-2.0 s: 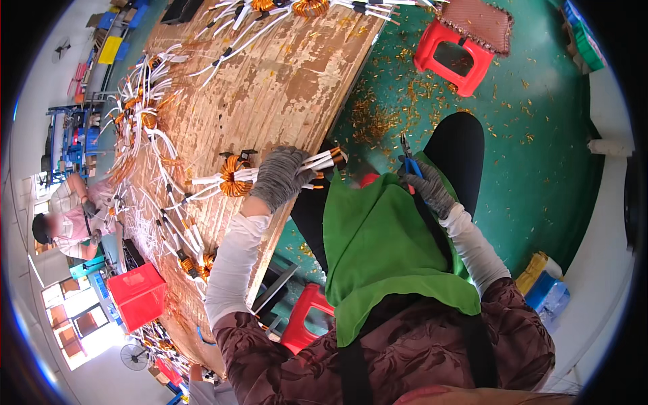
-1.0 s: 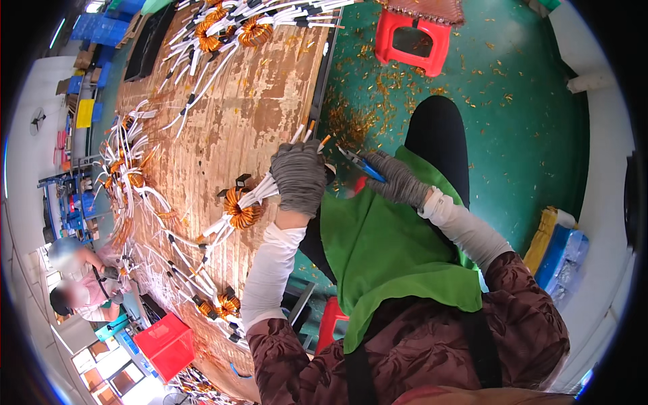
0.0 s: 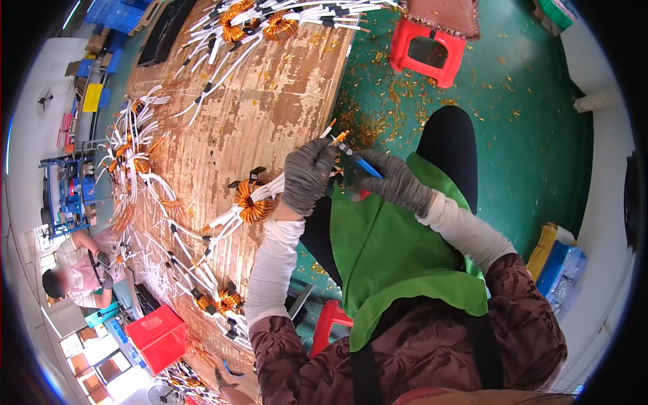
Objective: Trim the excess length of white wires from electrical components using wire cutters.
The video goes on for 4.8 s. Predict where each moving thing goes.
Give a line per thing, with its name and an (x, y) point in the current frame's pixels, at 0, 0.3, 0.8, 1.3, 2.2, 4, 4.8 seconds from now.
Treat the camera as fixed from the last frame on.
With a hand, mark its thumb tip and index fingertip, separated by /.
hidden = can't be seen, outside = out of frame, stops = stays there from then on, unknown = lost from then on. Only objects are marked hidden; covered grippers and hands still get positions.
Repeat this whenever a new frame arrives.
blue-handled wire cutters: (358, 160) (363, 147) (373, 171) (398, 162) (382, 156) (372, 168) (436, 119)
left hand: (333, 149)/(333, 145) (330, 155)/(337, 150) (358, 161)/(347, 150) (361, 167)/(345, 157) (328, 138)/(326, 131) (358, 159)/(340, 155) (349, 153)/(335, 138)
right hand: (371, 184)/(355, 157) (373, 151)/(353, 117) (376, 189)/(370, 166) (392, 181)/(388, 161) (387, 174)/(379, 143) (378, 190)/(367, 164) (435, 131)/(419, 112)

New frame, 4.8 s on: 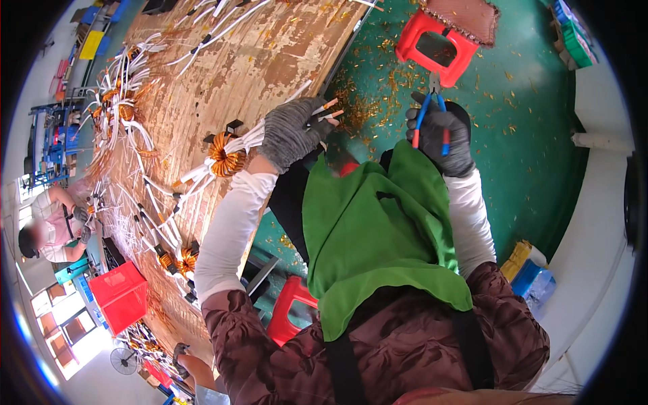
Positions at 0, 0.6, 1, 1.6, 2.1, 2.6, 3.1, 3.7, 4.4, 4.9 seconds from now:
blue-handled wire cutters: (433, 106) (357, 108) (337, 103) (339, 98) (355, 132) (433, 115) (409, 131) (403, 141) (380, 147) (334, 135)
copper coil with white wires: (227, 154) (225, 153) (228, 150) (223, 147) (229, 152) (233, 155) (231, 150) (213, 149) (221, 161) (221, 163)
left hand: (337, 122)/(325, 105) (309, 99)/(308, 91) (311, 97)/(311, 94) (308, 110)/(311, 108) (339, 118)/(324, 116) (268, 120)/(246, 80) (240, 165)/(229, 129) (211, 158)/(212, 140) (282, 133)/(285, 122) (291, 123)/(297, 119)
right hand: (430, 118)/(417, 97) (366, 126)/(353, 93) (346, 120)/(334, 87) (344, 103)/(329, 72) (356, 154)/(349, 123) (429, 123)/(424, 109) (405, 142)/(403, 127) (399, 153)/(395, 140) (377, 164)/(374, 141) (343, 152)/(341, 116)

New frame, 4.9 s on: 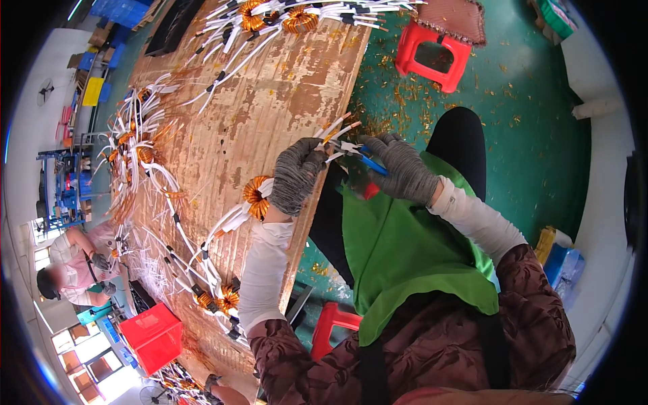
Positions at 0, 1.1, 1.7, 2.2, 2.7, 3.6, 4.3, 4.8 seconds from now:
blue-handled wire cutters: (364, 158) (346, 135) (370, 173) (412, 146) (364, 125) (332, 134) (351, 140) (356, 150)
left hand: (322, 151)/(326, 147) (317, 150)/(322, 144) (358, 168)/(345, 159) (320, 142)/(315, 133) (304, 143)/(305, 136) (295, 144)/(302, 142) (322, 145)/(319, 140) (342, 150)/(328, 140)
right hand: (376, 173)/(368, 139) (360, 143)/(339, 114) (376, 193)/(368, 167) (408, 164)/(402, 142) (382, 144)/(365, 107) (348, 141)/(323, 122) (364, 154)/(344, 140) (372, 169)/(357, 146)

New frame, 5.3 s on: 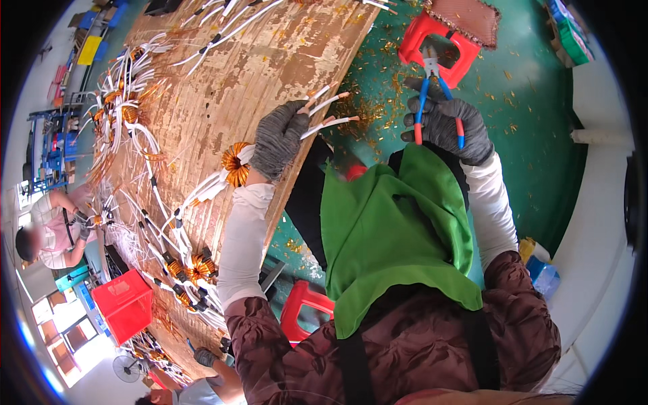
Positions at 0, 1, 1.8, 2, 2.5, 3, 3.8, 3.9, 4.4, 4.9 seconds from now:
blue-handled wire cutters: (433, 91) (341, 93) (345, 100) (327, 98) (320, 99) (318, 86) (349, 130) (352, 132) (362, 97) (318, 90)
left hand: (308, 114)/(308, 108) (294, 103)/(294, 95) (295, 103)/(299, 99) (293, 99)/(295, 95) (287, 98)/(293, 98) (285, 105)/(296, 105) (336, 123)/(318, 121) (336, 124)/(318, 123) (291, 109)/(300, 105) (274, 106)/(288, 105)
right hand: (438, 106)/(414, 80) (364, 103)/(349, 64) (361, 118)/(350, 90) (345, 114)/(333, 85) (336, 119)/(324, 113) (329, 87)/(302, 66) (356, 151)/(345, 124) (356, 154)/(348, 127) (377, 113)/(361, 75) (335, 100)/(306, 69)

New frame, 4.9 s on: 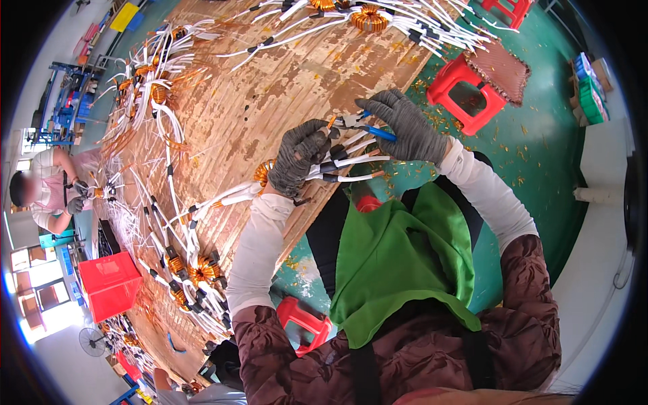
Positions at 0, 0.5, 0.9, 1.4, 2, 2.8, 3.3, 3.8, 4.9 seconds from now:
blue-handled wire cutters: (367, 125) (367, 128) (376, 146) (368, 129) (383, 160) (440, 168) (435, 175) (425, 179) (460, 182)
copper coil with white wires: (266, 177) (273, 180) (272, 181) (266, 174) (276, 179) (275, 180) (205, 152) (210, 148) (245, 209)
left hand: (326, 132)/(336, 133) (336, 135)/(343, 132) (339, 138)/(344, 135) (331, 138)/(339, 140) (367, 150)/(352, 141) (349, 164)/(326, 139) (146, 44)/(149, 13) (135, 176)/(148, 166) (269, 188)/(254, 165)
right hand: (380, 138)/(361, 101) (383, 138)/(366, 105) (387, 167)/(373, 141) (376, 135)/(357, 103) (388, 180)/(376, 155) (434, 176)/(431, 164) (428, 181)/(427, 172) (421, 187)/(420, 176) (455, 187)/(452, 176)

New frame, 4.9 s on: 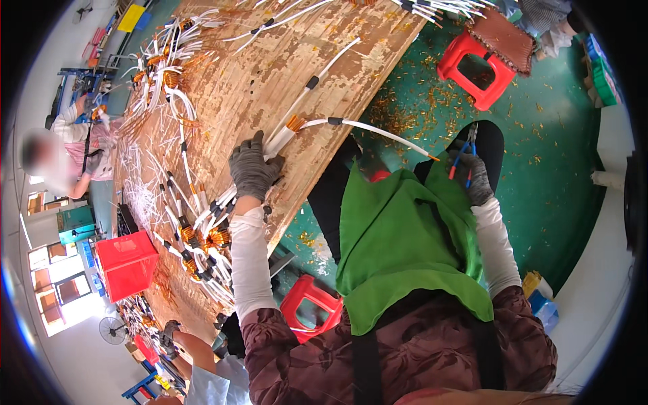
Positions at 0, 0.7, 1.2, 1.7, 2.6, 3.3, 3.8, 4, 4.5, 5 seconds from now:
blue-handled wire cutters: (469, 149) (465, 150) (437, 158) (441, 151) (440, 140) (442, 132) (430, 143) (437, 144) (420, 141) (461, 129)
copper coil with white wires: (253, 174) (250, 182) (256, 184) (259, 184) (261, 185) (255, 181) (261, 179) (261, 180) (250, 178) (255, 183)
left hand: (276, 153)/(261, 132) (400, 159)/(409, 137) (418, 124)/(420, 118) (413, 102)/(415, 99) (419, 116)/(421, 116) (414, 117)/(413, 117) (415, 114)/(417, 106) (420, 123)/(417, 113) (415, 129)/(399, 120) (409, 129)/(401, 91)
right hand: (464, 153)/(460, 143) (456, 160)/(456, 149) (434, 175)/(445, 145) (444, 172)/(429, 144) (443, 163)/(446, 115) (445, 144)/(443, 100) (434, 160)/(427, 135) (437, 167)/(427, 145) (421, 160)/(418, 141) (464, 143)/(447, 124)

